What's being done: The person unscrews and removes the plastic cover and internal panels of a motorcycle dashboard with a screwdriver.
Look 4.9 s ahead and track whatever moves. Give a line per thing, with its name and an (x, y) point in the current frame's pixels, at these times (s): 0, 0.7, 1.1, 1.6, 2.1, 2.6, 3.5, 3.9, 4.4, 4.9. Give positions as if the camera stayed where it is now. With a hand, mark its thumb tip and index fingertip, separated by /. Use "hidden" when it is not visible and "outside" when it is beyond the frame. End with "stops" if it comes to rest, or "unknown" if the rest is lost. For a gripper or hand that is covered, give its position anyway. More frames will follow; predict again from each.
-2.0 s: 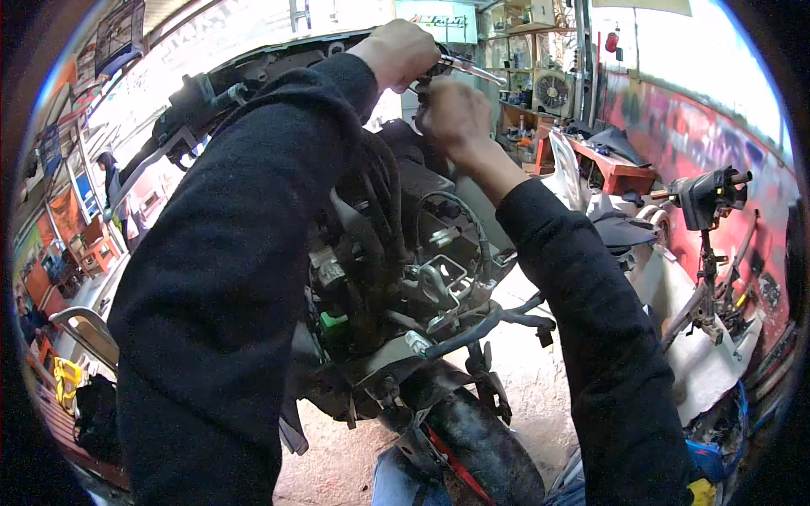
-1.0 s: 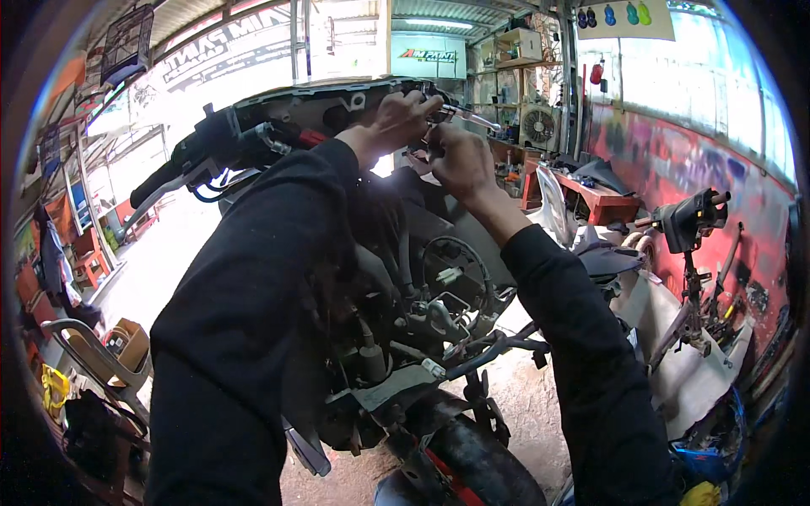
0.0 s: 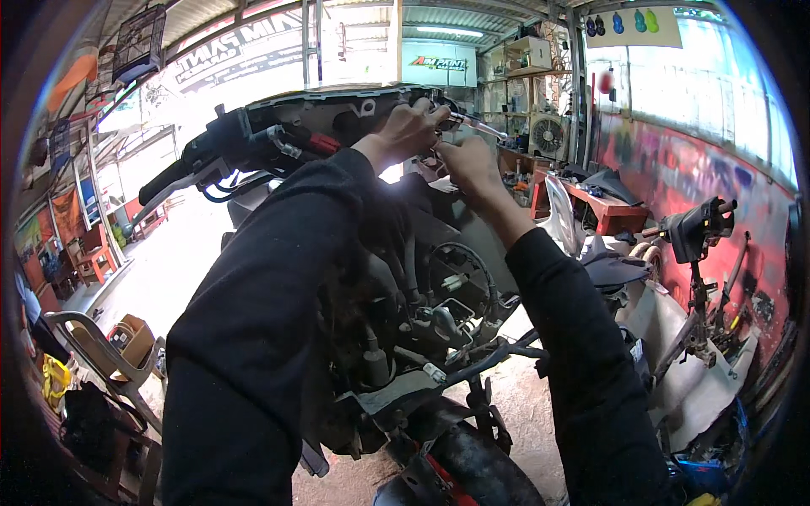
screwdriver with dark handle: (445, 139) (439, 148) (442, 152) (439, 154) (440, 149) (436, 150) (441, 159) (455, 175) (440, 154) (442, 156)
right hand: (442, 147)/(447, 151) (427, 157)/(439, 148) (435, 162)/(441, 150) (437, 156)/(437, 167) (432, 163)/(435, 171) (434, 163)/(435, 158) (423, 170)/(445, 151) (441, 159)/(442, 169) (435, 163)/(440, 156) (448, 164)/(449, 155)

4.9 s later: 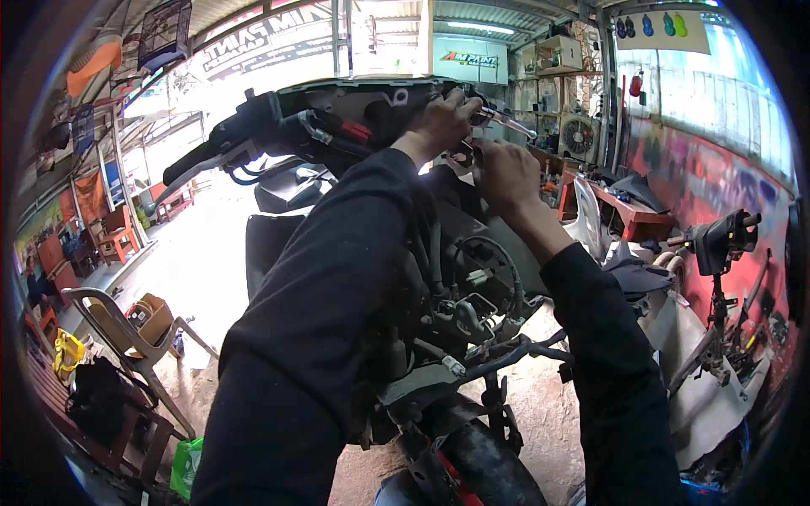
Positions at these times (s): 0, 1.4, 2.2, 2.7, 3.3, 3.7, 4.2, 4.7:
screwdriver with dark handle: (473, 149) (529, 230) (545, 256) (541, 272) (551, 263) (525, 221) (482, 155) (427, 103)
left hand: (465, 116)/(476, 106) (442, 122)/(443, 111) (452, 124)/(459, 113) (445, 127)/(451, 112) (458, 149)/(448, 143) (500, 140)/(490, 155) (364, 99)/(348, 91) (336, 89)/(321, 78)
right hand: (480, 158)/(480, 148) (532, 243)/(533, 227) (551, 270)/(552, 255) (548, 286)/(548, 271) (559, 279)/(558, 263) (526, 235)/(525, 233) (455, 179)/(457, 188) (397, 118)/(408, 123)

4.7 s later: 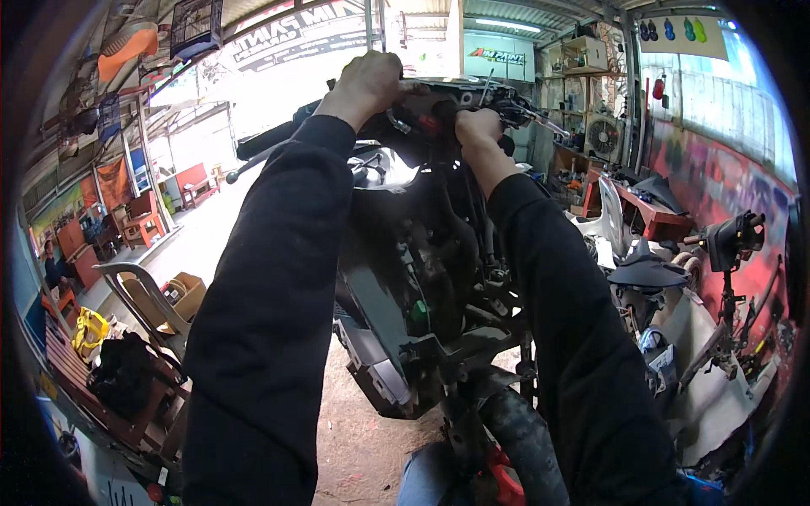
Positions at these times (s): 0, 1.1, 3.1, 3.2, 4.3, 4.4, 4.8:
black dashboard cover with white-backed instrument panel: (433, 96) (434, 97) (422, 135) (421, 132) (439, 126) (444, 123) (448, 122)
motorcycle handlebar: (424, 126) (426, 130) (407, 156) (405, 153) (419, 136) stops
left hand: (409, 87)/(393, 76) (422, 92)/(387, 84) (344, 120)/(333, 154) (338, 122)/(331, 153) (341, 153)/(355, 156) (347, 160)/(362, 156) (352, 160)/(372, 158)
right hand: (457, 115)/(465, 119) (458, 118)/(461, 122) (466, 123)/(469, 135) (460, 121)/(467, 134) (480, 122)/(485, 136) (489, 124)/(501, 133) (504, 122)/(512, 129)

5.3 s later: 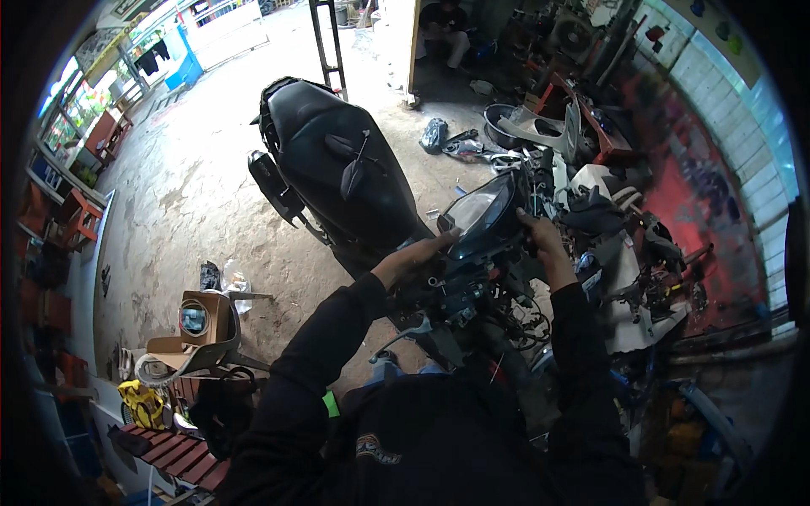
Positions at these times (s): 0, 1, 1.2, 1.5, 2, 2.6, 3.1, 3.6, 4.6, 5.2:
screwdriver with dark handle: hidden hidden hidden hidden hidden hidden (498, 215) (490, 210) (493, 226) (511, 249)
black dashboard cover with white-backed instrument panel: (482, 218) (477, 215) (479, 218) (477, 219) (480, 213) (475, 207) (476, 204) (471, 207) (464, 202) (433, 200)
left hand: (458, 233)/(453, 263) (430, 262)/(421, 232) (433, 265)/(421, 239) (436, 258)/(425, 241) (451, 243)/(447, 206) (457, 235)/(449, 205) (449, 228)/(445, 203) (455, 232)/(453, 202) (433, 205)/(432, 179) (396, 192)/(397, 195)
right hand: (517, 209)/(523, 228) (501, 226)/(505, 236) (509, 230)/(513, 240) (500, 232)/(508, 241) (487, 246)/(488, 235) (477, 232)/(484, 220) (478, 229)/(487, 213) (482, 217)/(476, 213) (481, 226)/(476, 225) (506, 249)/(504, 240)

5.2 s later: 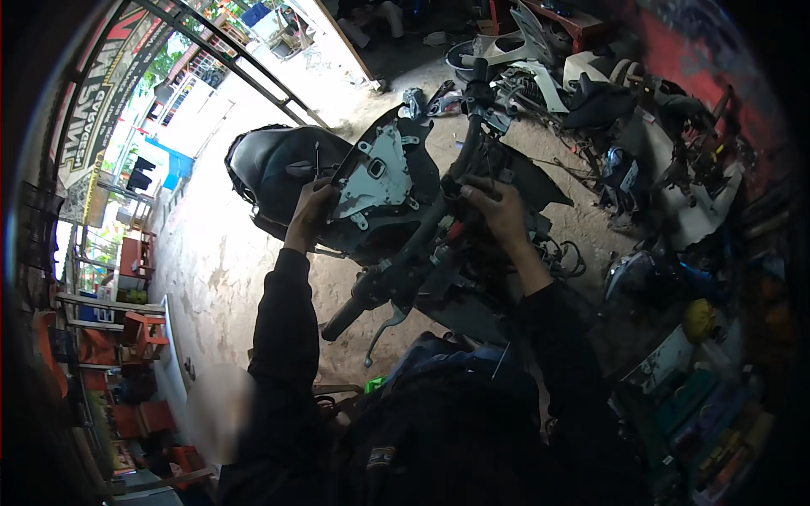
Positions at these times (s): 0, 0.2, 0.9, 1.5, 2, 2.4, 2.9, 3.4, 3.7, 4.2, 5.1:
screwdriver with dark handle: (473, 187) (451, 173) (466, 146) (412, 134) (400, 187) (382, 219) (342, 196) (303, 148) (296, 147) (282, 143) (258, 123)
black dashboard cover with white-backed instrument panel: (378, 177) (379, 180) (397, 166) (346, 161) (328, 202) (319, 225) (302, 186) (269, 158) (267, 158) (258, 147) (251, 145)
left hand: (335, 191)/(342, 193) (337, 194)/(347, 192) (365, 167)/(377, 154) (321, 164)/(333, 162) (301, 192)/(313, 197) (291, 192)/(311, 189) (288, 166)/(298, 160) (266, 137)/(273, 134) (265, 136)/(271, 136) (257, 127)/(263, 123) (250, 122)/(258, 125)
right hand: (463, 191)/(464, 181) (442, 186)/(447, 169) (464, 160)/(474, 154) (398, 148)/(415, 135) (388, 200)/(402, 206) (368, 231)/(380, 232) (332, 205)/(335, 211) (295, 159)/(300, 161) (288, 160)/(296, 161) (272, 150)/(285, 151) (251, 137)/(260, 128)

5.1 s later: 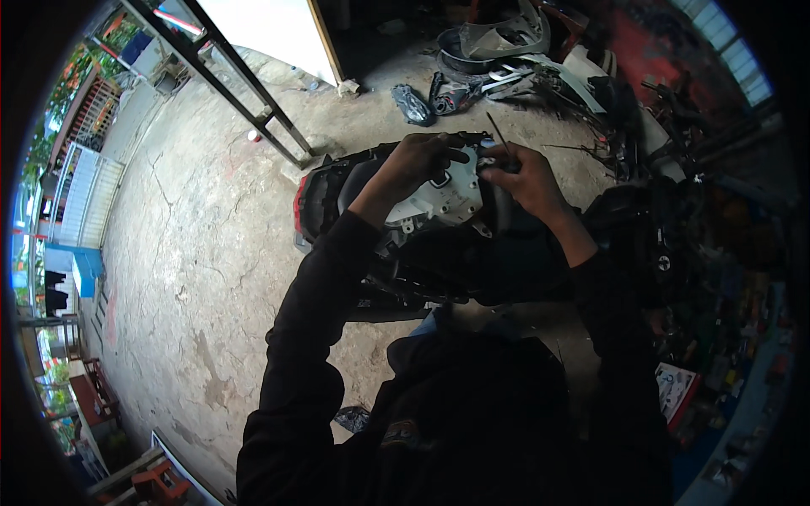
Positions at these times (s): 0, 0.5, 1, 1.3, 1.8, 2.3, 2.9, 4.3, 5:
screwdriver with dark handle: (504, 145) (529, 154) (620, 199) (622, 201) (544, 234) (566, 246) (527, 219) (466, 153) (481, 198)
left hand: (446, 139)/(461, 147) (516, 150)/(534, 167) (599, 198)/(598, 206) (601, 206)/(602, 210) (522, 251)/(526, 243) (490, 208)/(493, 198) (489, 222)/(489, 210) (409, 198)/(420, 172) (400, 202)/(419, 175)
right hand: (485, 174)/(489, 154) (522, 170)/(529, 160) (604, 208)/(608, 200) (605, 213)/(607, 204) (538, 252)/(539, 242) (558, 260)/(558, 253) (523, 231)/(526, 224) (456, 174)/(469, 162) (478, 215)/(485, 198)

